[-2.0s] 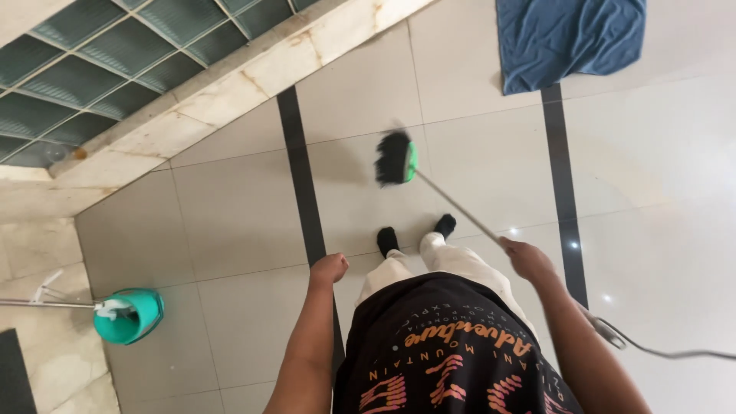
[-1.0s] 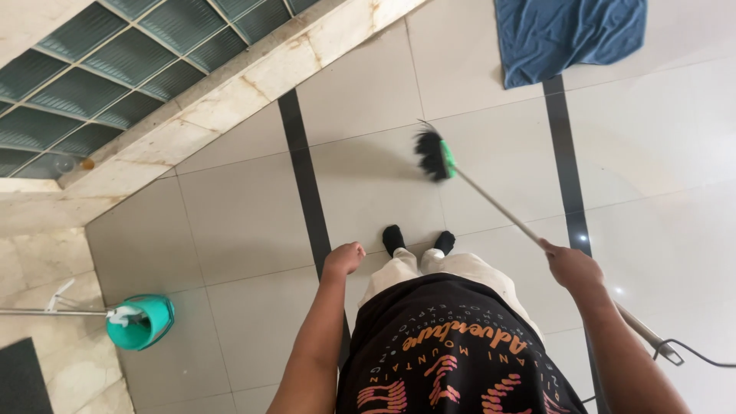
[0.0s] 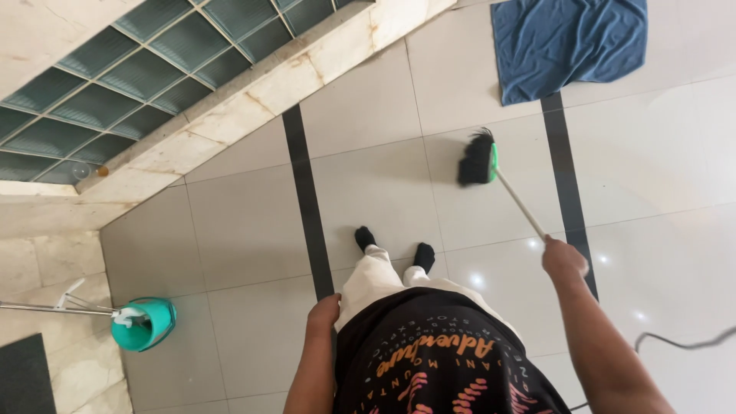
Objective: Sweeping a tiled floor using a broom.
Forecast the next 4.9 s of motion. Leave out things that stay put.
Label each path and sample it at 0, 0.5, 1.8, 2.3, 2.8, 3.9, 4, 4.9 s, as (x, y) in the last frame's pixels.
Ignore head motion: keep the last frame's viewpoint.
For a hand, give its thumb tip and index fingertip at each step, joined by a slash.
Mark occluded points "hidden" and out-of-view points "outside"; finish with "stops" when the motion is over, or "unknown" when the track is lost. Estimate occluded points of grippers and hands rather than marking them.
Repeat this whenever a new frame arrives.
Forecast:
green broom with black bristles: (521, 207) (418, 195) (456, 217) (464, 249) (536, 271) (502, 322) (514, 323) (469, 311)
left hand: (334, 300)/(343, 293) (317, 252)/(316, 252) (336, 269)/(334, 267) (343, 310)/(341, 308) (346, 320)/(343, 316) (320, 364)/(318, 363) (321, 359)/(320, 357) (354, 387)/(350, 383)
right hand: (552, 247)/(548, 236) (455, 225)/(452, 217) (492, 249)/(487, 240) (500, 275)/(493, 266) (565, 314)/(558, 297) (527, 363)/(527, 349) (535, 364)/(534, 352) (502, 341)/(496, 328)

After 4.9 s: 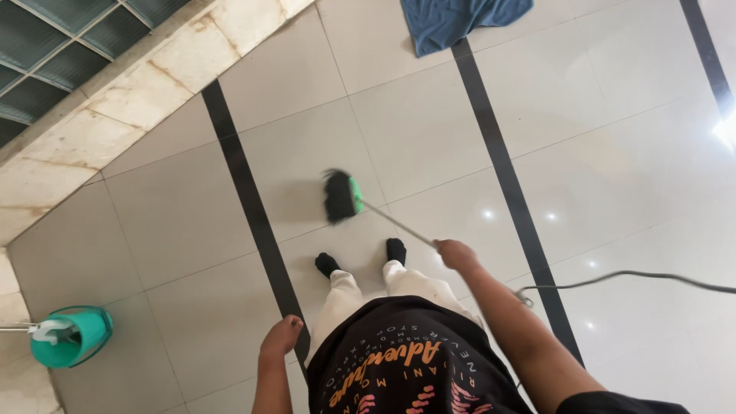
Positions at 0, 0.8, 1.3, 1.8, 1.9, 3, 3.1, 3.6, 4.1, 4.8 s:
green broom with black bristles: (407, 229) (526, 206) (462, 219) (580, 184) (581, 173) (609, 119) (598, 118) (499, 89) (600, 101) (540, 167)
left hand: (301, 320)/(298, 320) (341, 302)/(338, 303) (341, 276)/(336, 276) (396, 229)/(389, 229) (412, 215)/(404, 216) (421, 150)/(413, 151) (419, 139)/(412, 142) (403, 116)/(396, 119) (431, 178)/(422, 181) (469, 209)/(460, 211)
right hand: (440, 249)/(434, 241) (560, 246)/(549, 232) (487, 247)/(484, 239) (596, 218)/(588, 207) (605, 210)/(594, 197) (626, 153)/(615, 145) (629, 142)/(615, 132) (525, 112)/(518, 109) (623, 126)/(617, 131) (576, 188)/(564, 184)

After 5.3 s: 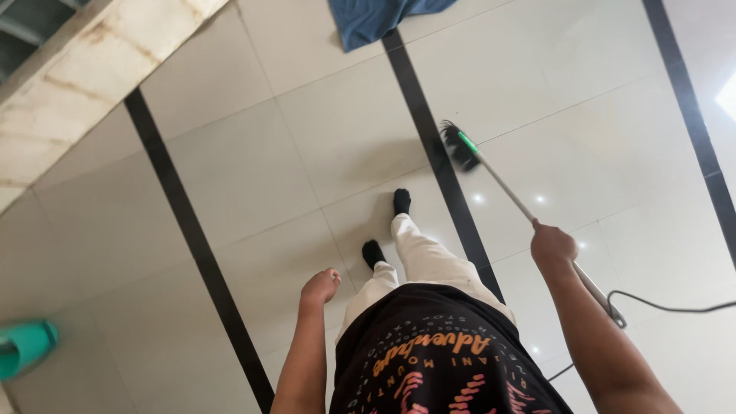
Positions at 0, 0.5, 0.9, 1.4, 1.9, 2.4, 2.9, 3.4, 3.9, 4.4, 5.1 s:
green broom with black bristles: (512, 195) (417, 239) (453, 253) (524, 268) (409, 300) (484, 319) (377, 318) (372, 309) (481, 330) (316, 375) (412, 400)
left hand: (339, 278)/(336, 276) (341, 321)/(339, 320) (350, 330)/(345, 327) (361, 359)/(366, 350) (344, 390)/(350, 377) (320, 374)/(315, 373) (304, 386)/(300, 385) outside outside outside outside
right hand: (538, 236)/(543, 242) (458, 261)/(454, 254) (494, 279)/(486, 271) (571, 316)/(556, 296) (444, 316)/(435, 307) (512, 355)/(511, 345) (416, 347)/(413, 334) (408, 331)/(402, 321) (508, 366)/(507, 354) (350, 390)/(343, 380) outside

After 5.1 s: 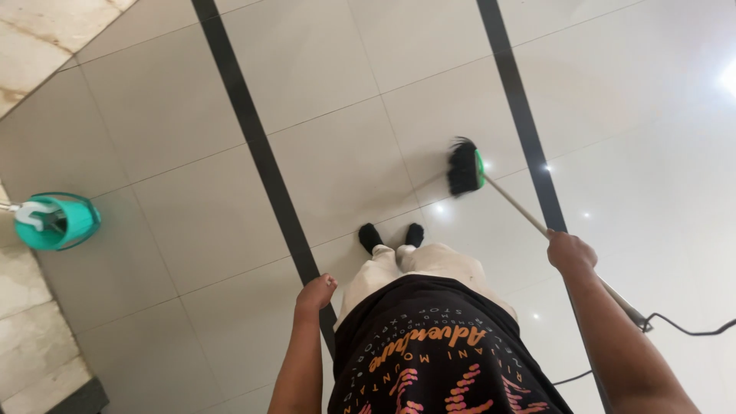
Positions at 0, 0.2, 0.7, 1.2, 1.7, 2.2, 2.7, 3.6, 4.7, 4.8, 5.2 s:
green broom with black bristles: (522, 210) (536, 208) (403, 243) (483, 239) (526, 218) (342, 222) (407, 200) (464, 212) (528, 194) (547, 193) (578, 198)
left hand: (337, 280)/(332, 282) (346, 272)/(343, 275) (345, 302)/(340, 302) (361, 336)/(357, 336) (345, 324)/(350, 314) (285, 301)/(282, 300) (279, 313)/(278, 315) (359, 281)/(359, 284) (348, 201)/(343, 202) (355, 196)/(350, 197) (363, 229)/(355, 230)
right hand: (558, 240)/(549, 230) (566, 242)/(562, 238) (440, 258)/(428, 249) (522, 258)/(513, 251) (565, 247)/(558, 235) (380, 231)/(367, 225) (445, 225)/(436, 217) (508, 234)/(502, 227) (552, 217)/(545, 211) (572, 223)/(566, 214) (606, 234)/(598, 218)

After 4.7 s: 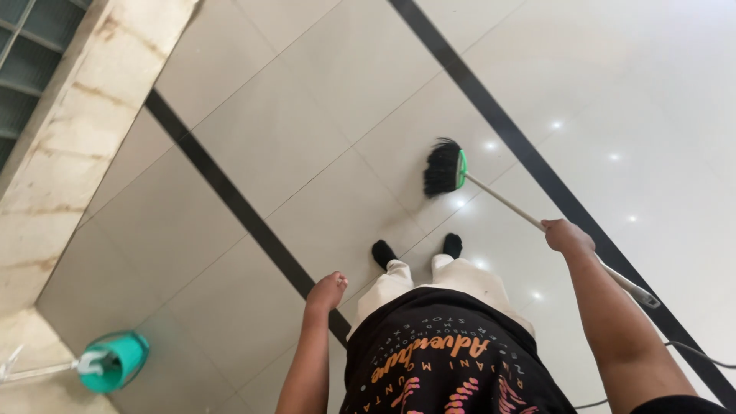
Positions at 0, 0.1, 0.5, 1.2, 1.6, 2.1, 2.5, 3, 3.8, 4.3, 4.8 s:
green broom with black bristles: (517, 210) (536, 205) (567, 204) (578, 208) (630, 210) (511, 286) (579, 291) (675, 289) (589, 316) (669, 314) (488, 381)
left hand: (346, 281)/(343, 280) (350, 275)/(347, 275) (369, 300)/(363, 301) (439, 306)/(432, 304) (426, 336)/(419, 335) (433, 383)/(428, 383) (439, 390)/(431, 387) (494, 395)/(484, 389) outside outside outside
right hand: (548, 228)/(540, 222) (570, 230)/(562, 220) (608, 233)/(595, 217) (626, 225)/(620, 221) (672, 243)/(671, 240) (563, 308)/(552, 296) (627, 315)/(618, 301) (729, 331)/(718, 312) (646, 338)/(633, 325) (719, 351)/(709, 334) (532, 390)/(525, 383)

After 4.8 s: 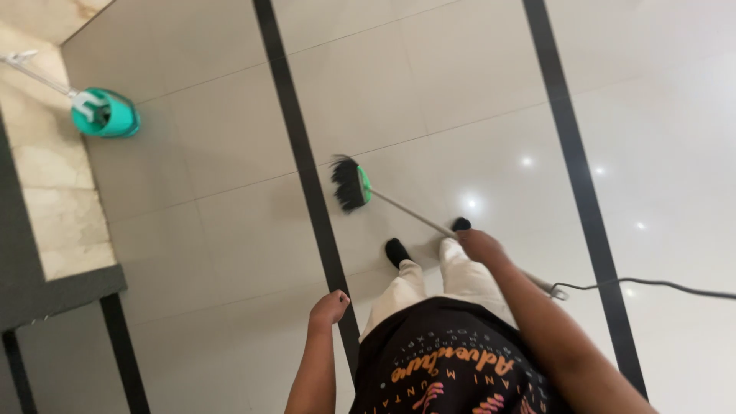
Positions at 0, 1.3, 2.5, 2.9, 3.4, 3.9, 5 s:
green broom with black bristles: (423, 220) (491, 231) (569, 263) (439, 289) (506, 314) (500, 324) (678, 330)
left hand: (347, 298)/(343, 300) (359, 293)/(357, 294) (392, 341)/(394, 330) (385, 354)/(380, 349) (347, 376)/(343, 377) (375, 347)/(373, 344) (474, 355)/(464, 349)
right hand: (459, 239)/(456, 236) (535, 260)/(534, 250) (616, 301)/(602, 281) (478, 303)/(470, 296) (544, 344)/(548, 341) (543, 362)/(544, 350) (715, 373)/(709, 367)

